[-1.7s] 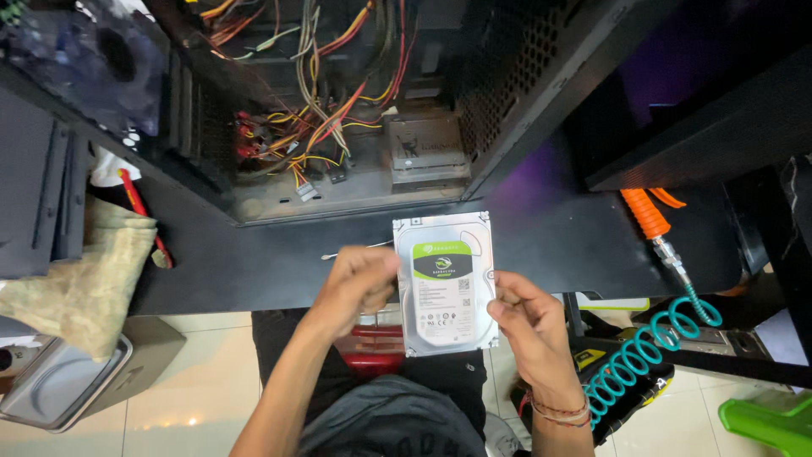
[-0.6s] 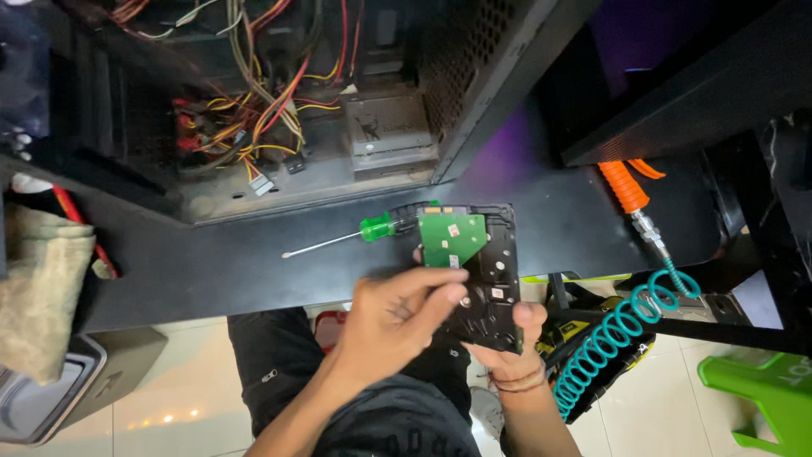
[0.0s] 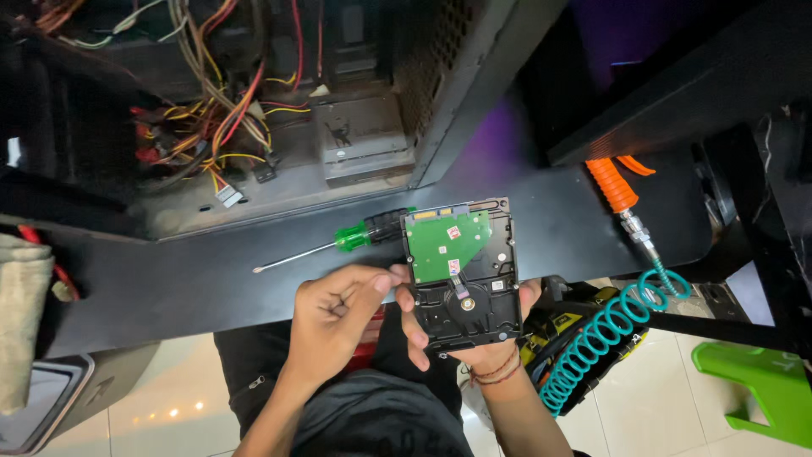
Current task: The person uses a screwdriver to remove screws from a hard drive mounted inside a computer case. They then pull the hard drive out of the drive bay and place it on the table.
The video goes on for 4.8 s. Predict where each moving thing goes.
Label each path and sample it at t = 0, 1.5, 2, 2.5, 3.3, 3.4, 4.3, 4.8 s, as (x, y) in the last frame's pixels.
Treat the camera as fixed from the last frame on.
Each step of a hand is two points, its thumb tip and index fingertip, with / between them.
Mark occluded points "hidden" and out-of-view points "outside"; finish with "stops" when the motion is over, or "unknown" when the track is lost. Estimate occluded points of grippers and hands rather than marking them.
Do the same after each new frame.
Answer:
hard drive with green and white label: (462, 275) (468, 316) (464, 323) (462, 275) (494, 233) (483, 231) (487, 225) (487, 225)
left hand: (384, 288)/(400, 301) (414, 308)/(429, 291) (411, 308)/(430, 296) (422, 274)/(435, 269) (418, 253)/(443, 272) (422, 238)/(449, 264) (395, 223)/(428, 219) (334, 247)/(374, 230)
right hand: (528, 295)/(408, 273) (531, 342)/(438, 303) (540, 355)/(509, 329) (523, 292)/(456, 243) (486, 299)/(519, 213) (478, 291)/(517, 210) (472, 263)/(498, 226) (354, 306)/(360, 303)

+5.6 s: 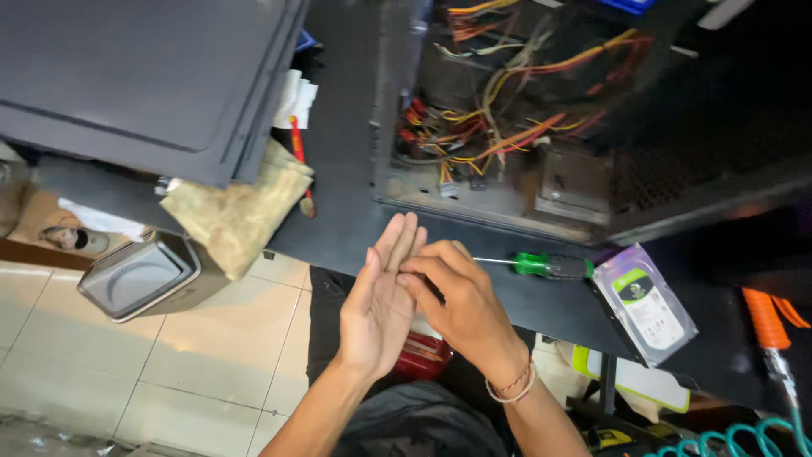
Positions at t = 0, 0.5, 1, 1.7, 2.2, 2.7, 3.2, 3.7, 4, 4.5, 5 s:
left hand: (373, 259)/(403, 224) (291, 241)/(282, 212) (276, 228)/(278, 208) (462, 239)/(459, 256) (545, 208)/(540, 206) (545, 204)/(538, 208) (542, 205)/(536, 210) (540, 226)/(541, 211) (534, 229)/(540, 207) (533, 228)/(537, 208) (528, 226)/(519, 177)
right hand: (402, 282)/(405, 276) (331, 218)/(336, 220) (324, 203)/(325, 197) (495, 254)/(495, 255) (592, 253)/(591, 253) (586, 252)/(583, 253) (585, 253)/(584, 253) (635, 246)/(663, 254) (622, 238)/(677, 252) stops

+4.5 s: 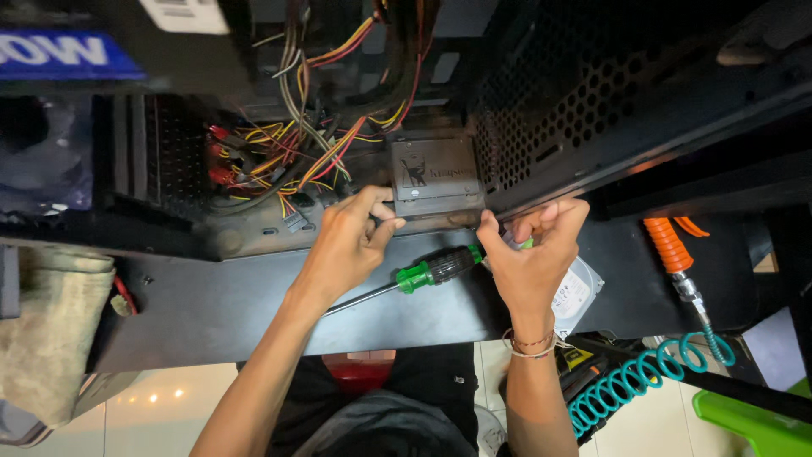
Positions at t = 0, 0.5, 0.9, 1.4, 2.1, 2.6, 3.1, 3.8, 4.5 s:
left hand: (398, 232)/(396, 208) (385, 239)/(362, 181) (380, 224)/(367, 156) (417, 234)/(394, 131) (415, 235)/(401, 139) (422, 212)/(402, 139) (415, 212)/(396, 137) (398, 207)/(398, 140) (400, 212)/(383, 169)
right hand: (496, 218)/(542, 228) (494, 220)/(542, 228) (493, 217)/(540, 224) (488, 223)/(542, 228) (490, 222)/(541, 229) (489, 222)/(541, 230) (489, 221)/(540, 229) (491, 222)/(542, 231) (440, 299)/(433, 281)

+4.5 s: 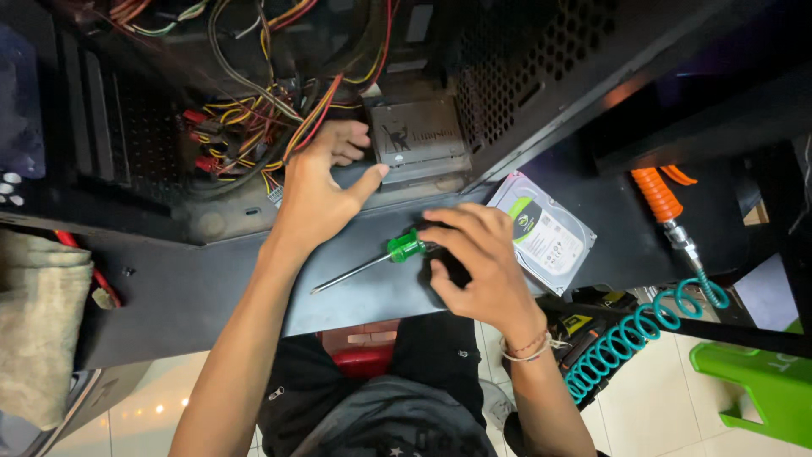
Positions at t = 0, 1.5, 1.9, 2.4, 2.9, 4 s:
green and black screwdriver: (405, 246) (454, 252) stops
left hand: (383, 179)/(362, 135) (376, 105)/(369, 126) (379, 107)/(375, 120) (367, 111)/(391, 111) (368, 118)/(391, 112) (382, 119)/(386, 108)
right hand: (432, 263)/(422, 244) (475, 264)/(466, 249) stops

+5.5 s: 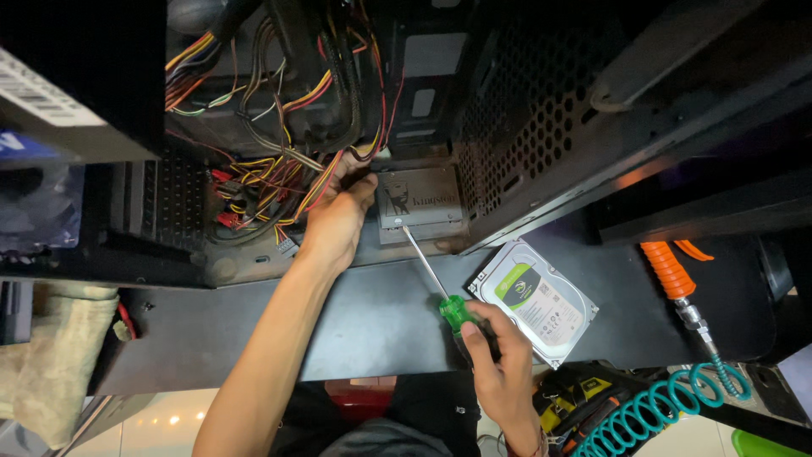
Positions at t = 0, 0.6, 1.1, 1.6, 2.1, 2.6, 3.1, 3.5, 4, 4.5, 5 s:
green and black screwdriver: (455, 312) (439, 321) (427, 327) (422, 328) (413, 331) (408, 334) (413, 332) (414, 332) (421, 331) (414, 332) (411, 333)
left hand: (375, 187)/(374, 158) (384, 236)/(379, 169) (385, 243)/(379, 178) (376, 240)/(380, 180) (381, 241)/(377, 179) (380, 241)/(379, 180) (381, 242)/(379, 181) (381, 241)/(379, 179) (386, 245)/(380, 180) (386, 258)/(368, 181) (419, 310)/(403, 309)
right hand: (471, 333)/(464, 317) (456, 338)/(439, 329) (454, 339)/(417, 340) (442, 339)/(412, 345) (394, 359)/(427, 347) (400, 364)/(421, 346) (399, 364)/(421, 344) (400, 358)/(423, 333) (432, 343)/(400, 329) (394, 349)/(419, 326) (391, 356)/(430, 317)

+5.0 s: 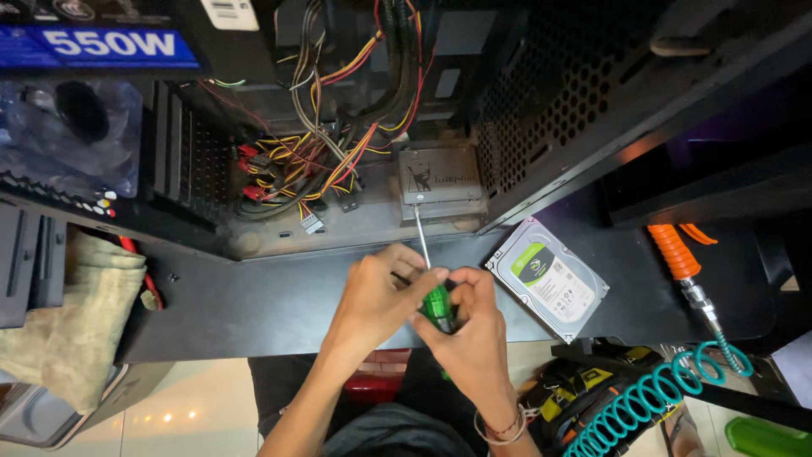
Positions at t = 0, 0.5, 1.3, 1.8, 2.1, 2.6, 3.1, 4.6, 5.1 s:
left hand: (444, 278)/(427, 280) (433, 276)/(441, 271) (443, 306)/(448, 250) (458, 313)/(453, 269) (445, 317)/(452, 265) (439, 312)/(441, 279) (435, 315)/(445, 267) (459, 318)/(453, 267) (457, 312)/(452, 261)
right hand: (414, 325)/(452, 288) (454, 326)/(429, 305) (453, 339)/(459, 312) (428, 350)/(462, 317) (456, 337)/(455, 313) (402, 345)/(442, 329) (428, 357)/(459, 324) (431, 348)/(466, 308) (434, 351)/(468, 306)

